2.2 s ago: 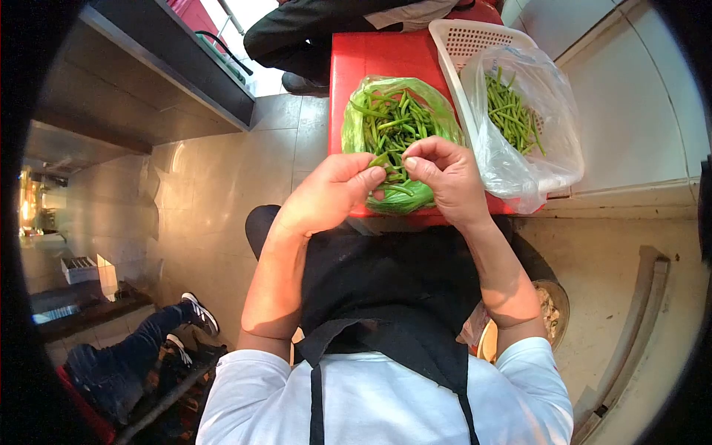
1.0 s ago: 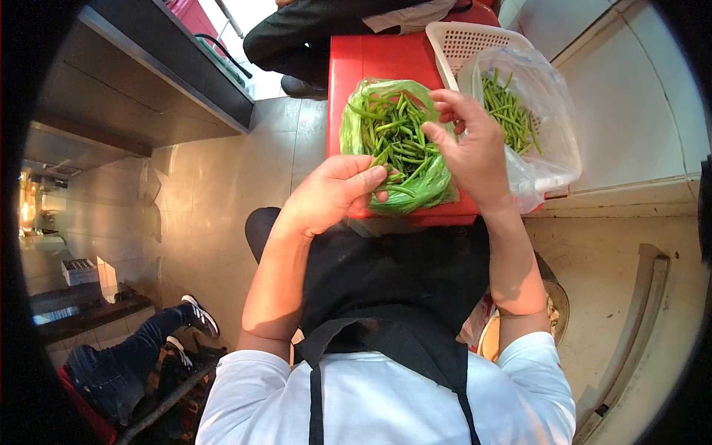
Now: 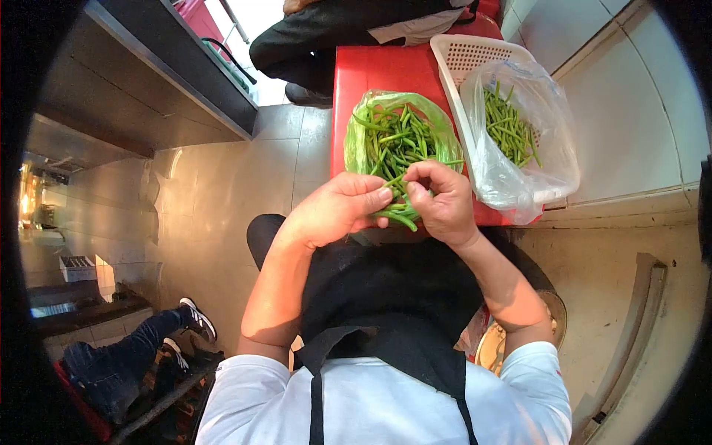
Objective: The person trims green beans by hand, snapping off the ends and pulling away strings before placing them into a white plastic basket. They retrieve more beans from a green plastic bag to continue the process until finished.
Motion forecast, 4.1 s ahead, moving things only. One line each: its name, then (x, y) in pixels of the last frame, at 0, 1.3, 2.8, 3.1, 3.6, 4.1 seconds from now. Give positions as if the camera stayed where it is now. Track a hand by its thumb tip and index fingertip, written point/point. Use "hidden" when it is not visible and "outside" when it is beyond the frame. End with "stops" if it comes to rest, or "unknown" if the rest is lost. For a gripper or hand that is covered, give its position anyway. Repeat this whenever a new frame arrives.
bunch of green beans: (394, 204) (382, 185) (372, 143) (390, 167) (388, 181) (380, 184)
left hand: (392, 189)/(393, 209) (380, 185)/(395, 191) (382, 147)/(402, 148) (398, 169)/(409, 177) (390, 181)/(399, 189) (382, 186)/(389, 200)
right hand: (408, 187)/(407, 174) (424, 152)/(426, 142) (395, 184)/(401, 162) (417, 171)/(410, 149) (432, 172)/(423, 162) (432, 159)/(432, 154)

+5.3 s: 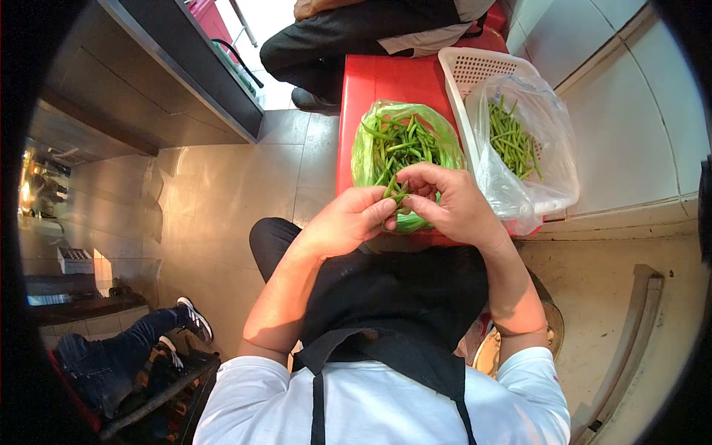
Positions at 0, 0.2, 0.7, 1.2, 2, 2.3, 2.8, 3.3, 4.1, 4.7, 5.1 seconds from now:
bunch of green beans: (395, 195) (394, 195) (394, 193) (387, 191) (396, 196) (405, 216) (406, 216) (407, 219) (401, 216) (388, 199) (396, 206)
left hand: (395, 204)/(399, 217) (397, 202)/(398, 219) (395, 196)/(395, 212) (391, 188)/(398, 196) (400, 201)/(397, 213) (405, 217)/(392, 226) (404, 215)/(393, 226) (404, 220)/(392, 228) (399, 212)/(392, 223) (389, 204)/(382, 213) (393, 206)/(396, 212)
right hand: (409, 199)/(403, 187) (414, 195)/(409, 187) (422, 192)/(419, 181) (421, 189)/(427, 166) (418, 196)/(414, 185) (415, 212)/(424, 206) (425, 187)/(422, 189) (421, 218)/(422, 212) (436, 186)/(433, 187) (420, 197)/(416, 189) (431, 176)/(431, 172)

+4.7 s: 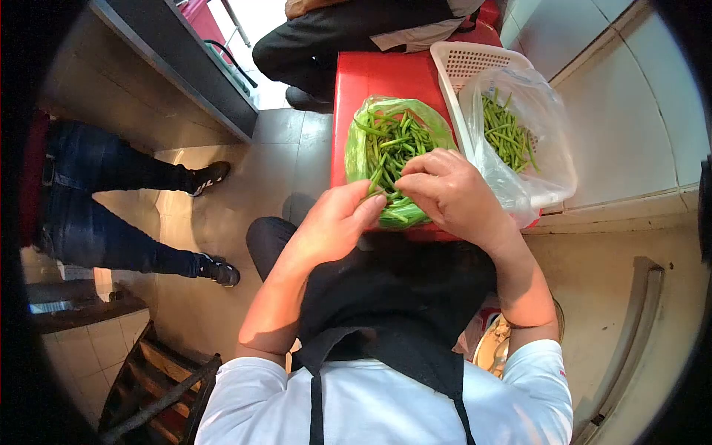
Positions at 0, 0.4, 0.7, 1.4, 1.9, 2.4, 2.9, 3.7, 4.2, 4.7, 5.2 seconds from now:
bunch of green beans: (380, 195) (389, 202) (365, 179) (374, 189) (391, 211) (392, 235) (382, 217) hidden hidden hidden hidden
left hand: (382, 200)/(375, 209) (386, 202)/(389, 208) (371, 182)/(377, 186) (377, 193)/(385, 197) (388, 211)/(380, 216) (387, 236)/(384, 233) (376, 219)/(388, 216) (513, 112)/(509, 100) (323, 162)/(316, 152) (328, 176)/(318, 159) (401, 154)/(405, 145)
right hand: (413, 192)/(409, 184) (424, 171)/(424, 166) (427, 150)/(429, 128) (416, 171)/(416, 166) (400, 202)/(391, 189) (402, 217)/(399, 213) (430, 193)/(434, 183) (436, 246)/(440, 242) (415, 228)/(417, 219) (420, 181)/(417, 173) (412, 163)/(415, 148)

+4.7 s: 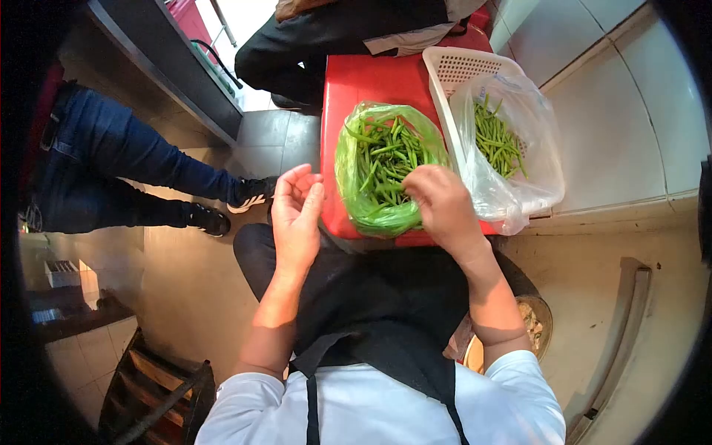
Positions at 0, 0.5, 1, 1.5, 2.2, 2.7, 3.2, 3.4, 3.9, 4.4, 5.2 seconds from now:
green bean: hidden (394, 157) (401, 182) (373, 174) (352, 172) (347, 175) (350, 183) (386, 180) hidden hidden hidden
left hand: (320, 186)/(309, 168) (396, 166)/(399, 156) (390, 195)/(387, 188) (369, 180)/(376, 180) (360, 179)/(352, 161) (359, 186)/(352, 159) (361, 193)/(360, 178) (383, 194)/(381, 164) (342, 182)/(341, 167) (369, 197)/(369, 182) (399, 199)/(394, 200)
right hand: (413, 191)/(410, 183) (407, 174)/(409, 159) (429, 181)/(428, 175) (448, 162)/(439, 155) (391, 200)/(394, 192) (414, 194)/(410, 190) (372, 207)/(378, 181) (415, 193)/(423, 179) (431, 181)/(431, 168) (418, 202)/(421, 187) (399, 222)/(409, 215)

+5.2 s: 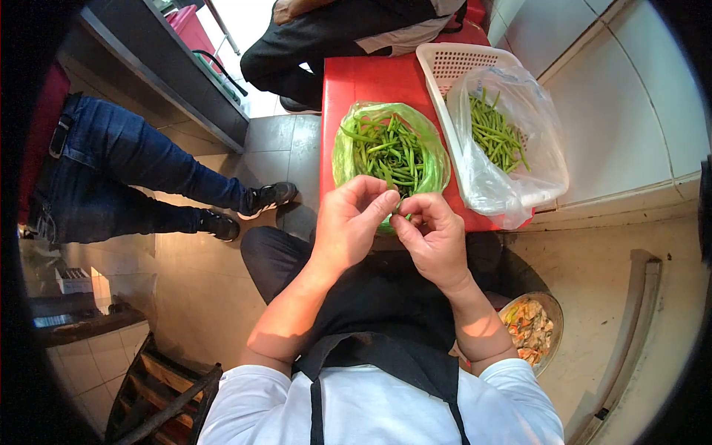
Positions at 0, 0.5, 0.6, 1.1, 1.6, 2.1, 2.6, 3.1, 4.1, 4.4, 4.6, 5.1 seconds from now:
green bean: (397, 207) (392, 196) (391, 187) (394, 208) (374, 182) (340, 182) (342, 174) (347, 180) (332, 194) (528, 102) hidden hidden
left hand: (392, 194)/(389, 196) (384, 177)/(392, 181) (385, 182)/(390, 184) (388, 219)/(385, 212) (370, 186)/(377, 178) (315, 164)/(319, 156) (370, 185)/(359, 163) (375, 194)/(365, 174) (361, 199)/(354, 189) (373, 206)/(354, 167) (347, 193)/(324, 159) (330, 197)/(309, 167)
right hand: (394, 218)/(403, 210) (390, 220)/(401, 211) (389, 222)/(399, 211) (408, 223)/(411, 213) (398, 200)/(403, 189) (379, 201)/(379, 187) (384, 191)/(384, 180) (388, 207)/(387, 198) (376, 210)/(368, 191) (529, 142)/(538, 136) (511, 147)/(523, 137) (399, 189)/(399, 171)

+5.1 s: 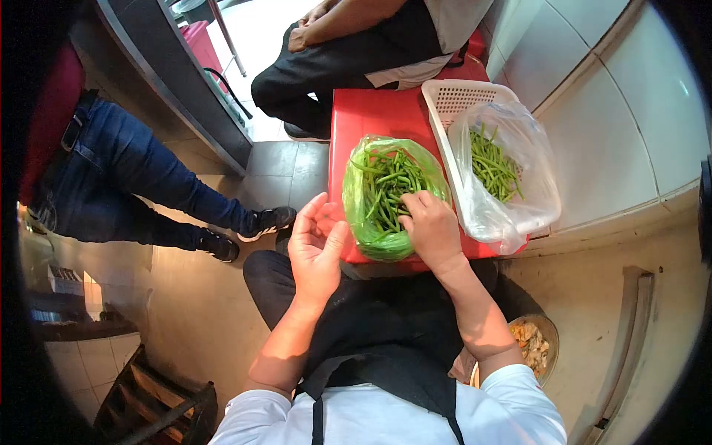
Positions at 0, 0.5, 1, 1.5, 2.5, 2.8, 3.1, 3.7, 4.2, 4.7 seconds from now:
green bean: hidden (418, 197) (410, 186) (411, 181) (409, 181) (405, 177) (410, 184) (404, 174) (401, 192) (397, 201)
left hand: (345, 224)/(325, 195) (357, 217)/(340, 186) (392, 205)/(391, 187) (402, 166)/(398, 163) (406, 170)/(406, 166) (402, 167)/(401, 163) (394, 164)/(396, 162) (399, 177)/(401, 177) (394, 194)/(394, 202) (388, 212)/(382, 221)
right hand: (404, 218)/(405, 201) (415, 200)/(418, 189) (410, 187)/(413, 180) (410, 189)/(416, 182) (409, 176)/(413, 177) (408, 184)/(414, 175) (401, 189)/(420, 175) (427, 174)/(419, 158) (413, 192)/(412, 185) (420, 203)/(418, 190)

